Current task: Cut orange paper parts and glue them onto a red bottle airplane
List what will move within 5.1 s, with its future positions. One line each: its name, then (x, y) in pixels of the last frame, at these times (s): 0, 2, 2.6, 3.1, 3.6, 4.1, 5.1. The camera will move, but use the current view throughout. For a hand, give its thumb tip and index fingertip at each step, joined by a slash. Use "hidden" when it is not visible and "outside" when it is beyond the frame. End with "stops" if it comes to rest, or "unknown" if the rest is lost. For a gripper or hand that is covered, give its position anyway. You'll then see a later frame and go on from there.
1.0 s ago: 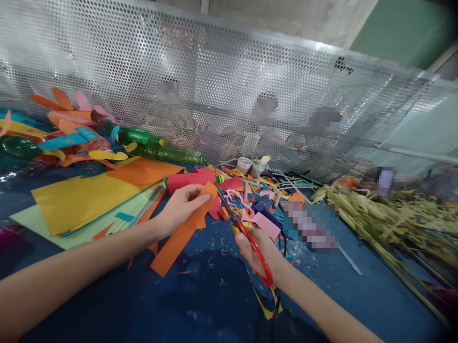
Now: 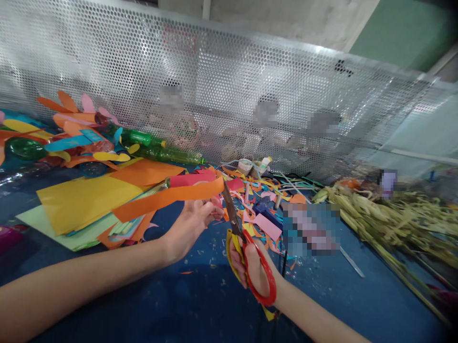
orange paper strip: (170, 197) (186, 206) (186, 202) (188, 194) (195, 189) (194, 186) (196, 185)
left hand: (212, 203)/(213, 202) (215, 207)/(215, 218) (214, 205)/(214, 219) (212, 200)/(213, 212) (211, 198)/(213, 203) (209, 194)/(210, 200) (206, 191)/(207, 198)
right hand: (246, 240)/(237, 260) (233, 248)/(228, 261) (234, 245)/(231, 260) (236, 241)/(242, 258) (237, 237)/(242, 254) (234, 237)/(246, 252) (228, 239)/(246, 252)

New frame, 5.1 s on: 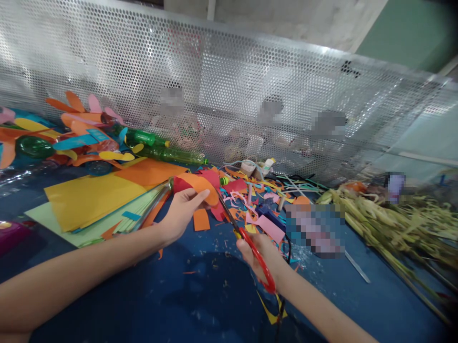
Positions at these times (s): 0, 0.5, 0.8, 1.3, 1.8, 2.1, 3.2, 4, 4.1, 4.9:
red and yellow handled scissors: (240, 233) (241, 237) (242, 236) (240, 236) (240, 236) (240, 234) (251, 221) (262, 242) (260, 242) (255, 243)
orange paper strip: (200, 186) (204, 189) (205, 190) (206, 190) (206, 191) (205, 190) (223, 225) (213, 208) (215, 211) (216, 222)
left hand: (210, 192)/(211, 199) (215, 196)/(217, 202) (216, 199)/(219, 203) (216, 199)/(217, 205) (216, 200)/(217, 207) (216, 200)/(219, 206) (223, 221)/(224, 193) (208, 221)/(224, 193) (207, 226)/(226, 197) (210, 237)/(232, 204)
right hand: (231, 240)/(249, 254) (232, 243)/(240, 263) (234, 239)/(241, 262) (233, 242)/(242, 261) (233, 239)/(245, 260) (233, 239)/(249, 256) (233, 229)/(240, 236) (261, 243)/(268, 264) (259, 241)/(266, 266) (254, 242)/(263, 270)

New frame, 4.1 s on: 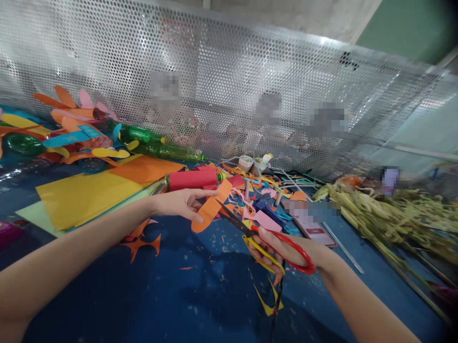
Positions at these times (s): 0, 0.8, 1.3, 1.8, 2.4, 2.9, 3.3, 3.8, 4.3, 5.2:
red and yellow handled scissors: (256, 236) (251, 238) (247, 236) (248, 235) (259, 202) (252, 183) (238, 213) (249, 219) stops
orange paper strip: (211, 207) (212, 218) (212, 217) (210, 215) (216, 247) (221, 244) (223, 241) (235, 227) (225, 246) (225, 238)
orange paper offcut: hidden hidden hidden hidden (237, 213) (238, 187) stops
left hand: (203, 222)/(222, 192) (205, 232)/(228, 199) (205, 230)/(225, 198) (204, 227)/(223, 198) (215, 256)/(234, 218) (221, 248)/(231, 228) (225, 246)/(225, 233) (216, 209)/(216, 215) (200, 228)/(209, 218) (206, 231)/(214, 215)
right hand: (255, 236)/(262, 260) (250, 236)/(258, 264) (246, 233)/(256, 258) (244, 237)/(258, 256) (239, 213)/(249, 213) (250, 182)/(252, 181) (242, 216)/(247, 216) (235, 217)/(233, 216) (225, 237)/(222, 233) (228, 236)/(221, 234)

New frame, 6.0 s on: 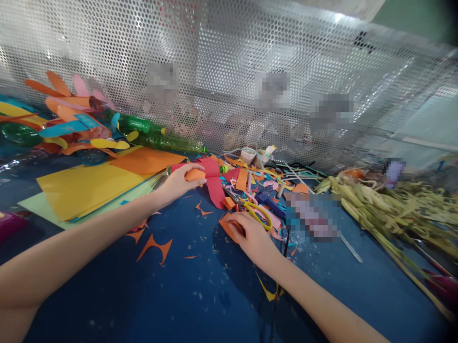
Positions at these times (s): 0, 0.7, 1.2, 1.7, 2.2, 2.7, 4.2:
orange paper strip: (229, 227) (218, 236) (215, 228) (223, 225) (226, 226) (228, 227) (218, 228)
small rounded orange paper piece: (195, 175) (213, 222) (215, 216) (214, 221) (207, 213) (207, 211) (217, 214)
left hand: (207, 183)/(208, 173) (222, 241)/(226, 218) (212, 219)/(214, 207) (215, 236)/(218, 225) (208, 224)/(209, 220) (210, 222)/(207, 222) (207, 233)/(209, 233)
right hand: (233, 225)/(224, 224) (222, 231)/(225, 225) (225, 230)/(224, 231) (225, 229)/(223, 228) (231, 227)/(226, 217) (232, 227)/(229, 219) (220, 238)/(222, 236)

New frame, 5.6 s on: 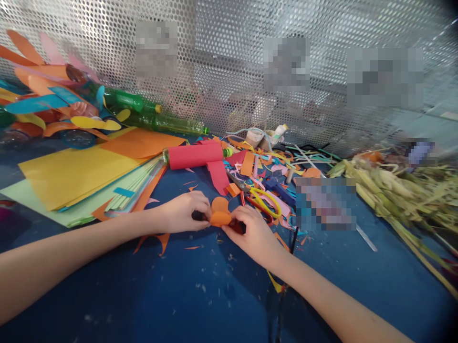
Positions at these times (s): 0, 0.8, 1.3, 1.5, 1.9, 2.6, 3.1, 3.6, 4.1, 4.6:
orange paper strip: (221, 219) (217, 235) (222, 211) (228, 217) (226, 202) (229, 217) (230, 225) (230, 226) (226, 228) (226, 218)
left hand: (209, 223)/(208, 224) (207, 224)/(214, 232) (211, 223)/(212, 223) (210, 215)/(213, 215) (214, 220)/(216, 214) (218, 222)/(222, 220) (217, 222)/(221, 220) (218, 223)/(223, 220) (213, 222)/(222, 221) (219, 222)/(220, 221)

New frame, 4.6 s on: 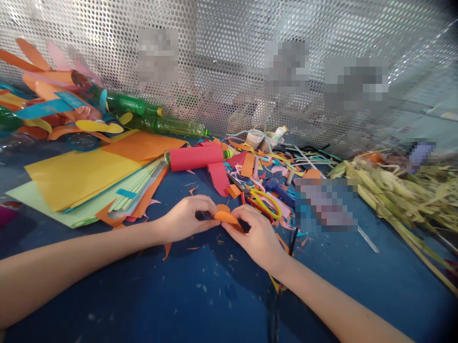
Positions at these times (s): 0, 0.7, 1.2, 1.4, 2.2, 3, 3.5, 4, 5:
orange paper strip: (227, 218) (232, 228) (230, 225) (230, 225) (226, 230) (235, 240) stops
small rounded orange paper piece: (223, 209) (224, 207) (221, 206) (210, 200) (210, 205) stops
blue hot glue gun: (278, 189) (278, 189) (278, 189) (278, 189) (278, 189) (275, 188) (282, 179) (275, 187) (249, 217)
left hand: (220, 222)/(221, 222) (218, 215)/(221, 212) (211, 212)/(212, 213) (210, 210)/(206, 214) (211, 217)/(220, 198) (212, 215)/(216, 204) (211, 214)/(214, 208) (211, 214)/(216, 201) (212, 215)/(215, 201)
right hand: (227, 222)/(229, 225) (235, 215)/(233, 217) (234, 219)/(227, 212) (235, 221)/(227, 214) (228, 217)/(228, 213) (277, 193)/(281, 183) (282, 183)/(283, 180) unknown

